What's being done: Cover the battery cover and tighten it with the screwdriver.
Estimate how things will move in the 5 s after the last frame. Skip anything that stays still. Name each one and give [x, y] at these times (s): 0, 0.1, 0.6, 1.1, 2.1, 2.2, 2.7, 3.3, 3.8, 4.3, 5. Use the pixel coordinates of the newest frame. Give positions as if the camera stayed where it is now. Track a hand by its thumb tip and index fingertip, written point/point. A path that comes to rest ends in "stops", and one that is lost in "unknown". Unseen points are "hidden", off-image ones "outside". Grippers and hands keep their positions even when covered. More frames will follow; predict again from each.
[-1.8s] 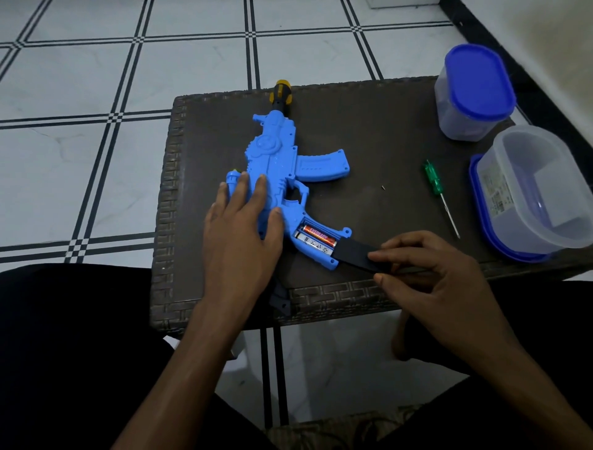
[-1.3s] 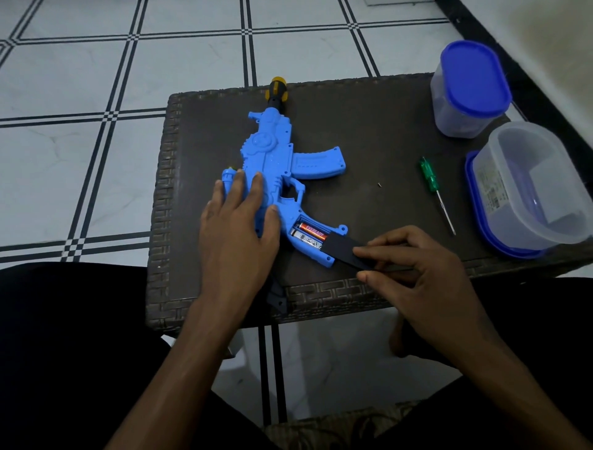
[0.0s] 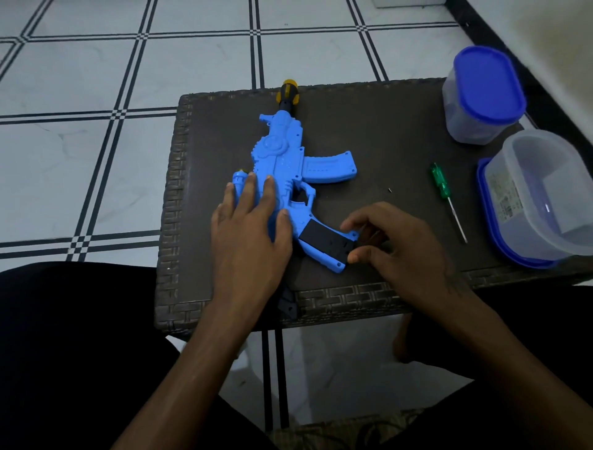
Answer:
black battery cover: [326, 240] [326, 241] [340, 231] stops
tiny screw: [389, 189] [389, 189] [389, 189] [387, 188] [364, 235] [363, 236] [366, 236] [363, 237] [364, 235] hidden hidden
left hand: [282, 212]/[269, 179] [281, 213]/[268, 179] [297, 204]/[284, 172] stops
right hand: [350, 258]/[345, 229] [356, 253]/[345, 226] [411, 185]/[406, 171] [386, 186]/[386, 183] [360, 240]/[361, 236] [359, 241]/[359, 237] [364, 243]/[367, 243] [361, 241]/[365, 241] [362, 241]/[367, 234] [361, 242]/[365, 225] [361, 240]/[361, 224]

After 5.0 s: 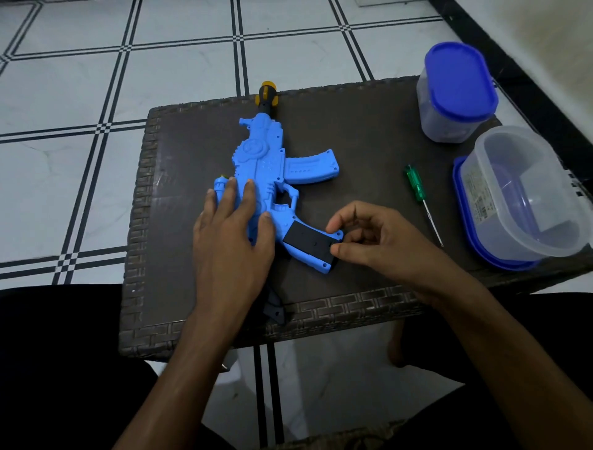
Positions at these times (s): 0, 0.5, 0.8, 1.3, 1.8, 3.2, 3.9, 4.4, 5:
green-handled screwdriver: [422, 198] [404, 193] [395, 191] [384, 176] [372, 197] [363, 196] [355, 193] [367, 195] [346, 207]
right hand: [331, 251]/[329, 235] [388, 188]/[396, 157] [390, 198]/[382, 187] [377, 170]/[384, 140] [374, 185]/[383, 151] [341, 190]/[324, 161] [330, 194]/[320, 164] [331, 192]/[330, 183] [339, 194]/[316, 150]

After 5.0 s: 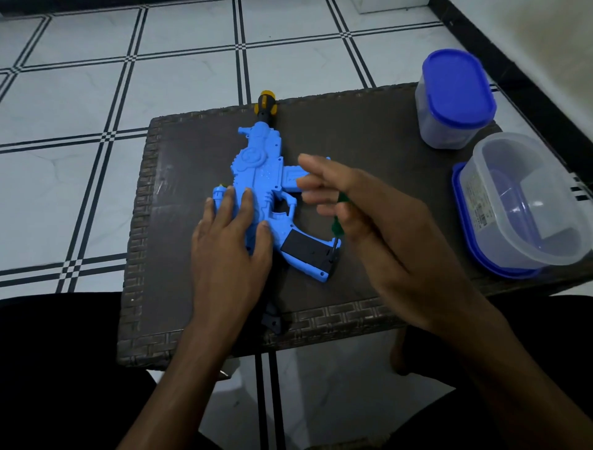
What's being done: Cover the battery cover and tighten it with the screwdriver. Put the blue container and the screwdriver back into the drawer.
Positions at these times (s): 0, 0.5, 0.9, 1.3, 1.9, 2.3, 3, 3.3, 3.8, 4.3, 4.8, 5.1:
blue toy gun: [263, 184] [263, 184] [263, 184] [263, 184] [263, 184] [263, 184] [261, 189] [260, 188] [239, 210] [235, 211] stops
green-handled screwdriver: [340, 219] [349, 209] [344, 211] [344, 210] [341, 209] [351, 211] [392, 209] [392, 216] [394, 214] [398, 211] stops
clear plastic container: [522, 202] [522, 202] [522, 202] [522, 202] [522, 202] [522, 202] [522, 202] [522, 202] [522, 202] [523, 204] [502, 167] [433, 184]
left hand: [262, 225]/[249, 191] [263, 224]/[249, 191] [262, 225]/[249, 191] [263, 225]/[251, 192] [264, 224]/[250, 192] [264, 225]/[249, 191] [276, 259]/[279, 201] [289, 269]/[280, 213] [311, 262]/[271, 221] [360, 229]/[330, 201] [356, 223]/[342, 209] [343, 226]/[332, 212]
right hand: [334, 205]/[310, 162] [327, 207]/[311, 164] [324, 212]/[309, 187] [328, 210]/[308, 186] [326, 211]/[310, 182] [328, 215]/[328, 197] [388, 215]/[382, 205] [388, 220]/[379, 209] [384, 220]/[383, 209] [474, 192]/[519, 146] [458, 169]/[499, 129] [395, 186]/[432, 149]

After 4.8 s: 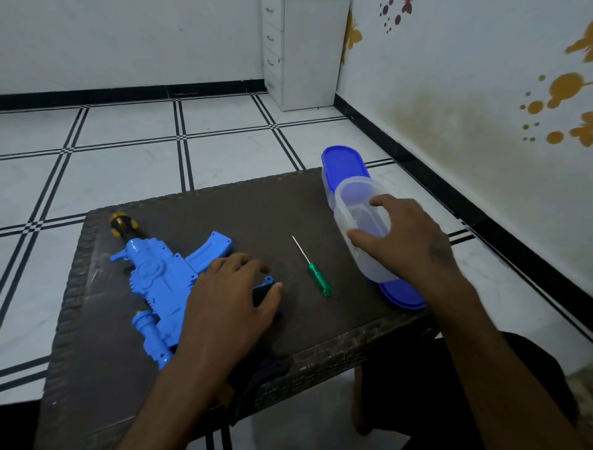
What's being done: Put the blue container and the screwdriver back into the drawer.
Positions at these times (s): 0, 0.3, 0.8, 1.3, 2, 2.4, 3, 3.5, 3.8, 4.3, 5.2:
clear plastic container: [369, 229] [331, 245] [340, 246] [340, 246] [350, 250] [346, 256] stops
blue oval lid: [401, 289] [401, 289] [401, 289] [407, 253] [401, 200] [365, 213] [361, 217] [357, 211] [361, 210] [365, 217] [358, 240]
left hand: [277, 284]/[267, 273] [267, 288]/[259, 277] [306, 258]/[301, 246] [319, 240]/[320, 230] [334, 244]/[334, 221] [309, 219]/[321, 232] [318, 211]/[319, 212] [315, 212]/[318, 212] [318, 212]/[319, 213] [318, 214]/[319, 213] [309, 241]/[308, 245]
right hand: [347, 231]/[370, 201] [309, 248]/[333, 217] [378, 222]/[401, 223] [377, 262]/[405, 241] [350, 229]/[358, 208] [325, 247]/[337, 210] [324, 249]/[335, 214] [329, 247]/[334, 218] [328, 244]/[335, 213] [344, 195]/[348, 209] [359, 239]/[372, 232]

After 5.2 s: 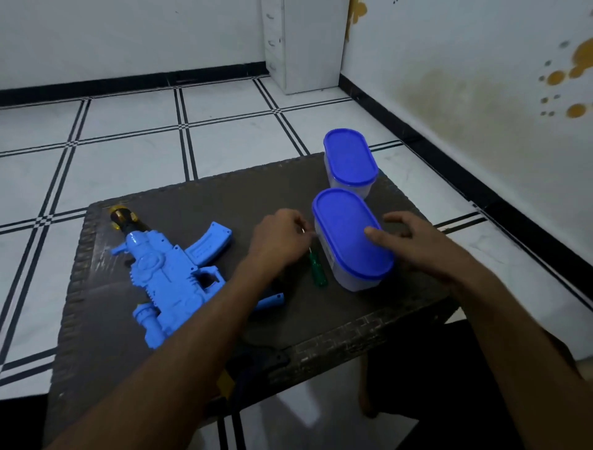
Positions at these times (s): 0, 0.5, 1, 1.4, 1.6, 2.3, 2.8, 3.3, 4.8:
green-handled screwdriver: [313, 258] [312, 249] [260, 206] [236, 191] [222, 151] [129, 85] hidden hidden outside
clear plastic container: [349, 247] [350, 248] [338, 230] [278, 169] [267, 142] [197, 106] outside hidden outside
blue oval lid: [351, 233] [353, 233] [339, 215] [282, 154] [268, 132] [190, 86] outside hidden outside
closed container with blue lid: [349, 163] [349, 163] [349, 163] [349, 163] [349, 163] [310, 144] outside hidden outside
left hand: [311, 230]/[310, 233] [320, 255]/[304, 243] [276, 171]/[276, 197] [301, 182]/[273, 190] [280, 154]/[261, 164] [177, 71]/[174, 130] unknown
right hand: [363, 226]/[377, 219] [362, 254]/[380, 257] [365, 232]/[392, 248] [342, 154]/[341, 188] [356, 134]/[377, 133] [299, 136]/[328, 138] outside unknown

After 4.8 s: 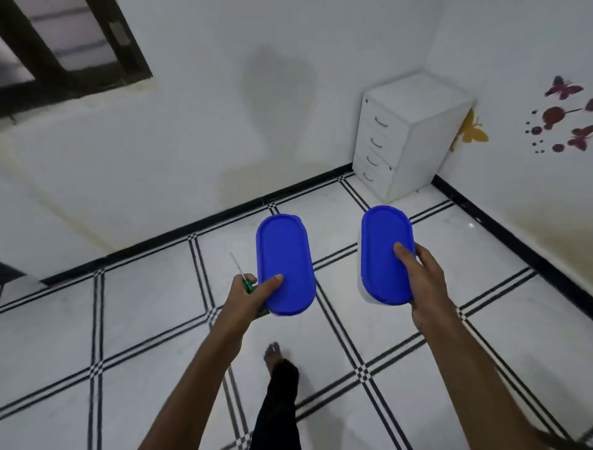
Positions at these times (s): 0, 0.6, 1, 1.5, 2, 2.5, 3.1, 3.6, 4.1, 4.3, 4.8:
green-handled screwdriver: [246, 283] [278, 111] [306, 83] [322, 81] [333, 85] [330, 83] [345, 89] [356, 115] [357, 119] stops
clear plastic container: [285, 267] [301, 108] [325, 83] [336, 85] [345, 90] [342, 88] [355, 92] [365, 121] stops
blue oval lid: [285, 264] [302, 106] [325, 82] [336, 85] [346, 89] [343, 87] [356, 92] [366, 121] stops
closed container with blue lid: [386, 256] [360, 130] [363, 107] [364, 122] [360, 132] [337, 138] [371, 111] [378, 133] [379, 126] stops
white cabinet drawer: [384, 123] [384, 123] [384, 123] [384, 123] [378, 126] [362, 131] stops
left hand: [280, 278]/[266, 287] [297, 107]/[287, 120] [322, 79]/[312, 91] [334, 81]/[325, 88] [342, 85]/[334, 92] [341, 84]/[331, 90] [353, 90]/[347, 92] [362, 120]/[357, 118] [361, 119]/[357, 122] stops
right hand: [397, 244]/[400, 240] [364, 116]/[372, 123] [366, 94]/[375, 100] [364, 113]/[382, 115] [359, 126]/[372, 129] [338, 130]/[347, 138] [375, 106]/[380, 109] [381, 129]/[387, 133] [368, 117]/[372, 114] [345, 121]/[343, 121] [353, 125]/[351, 133]

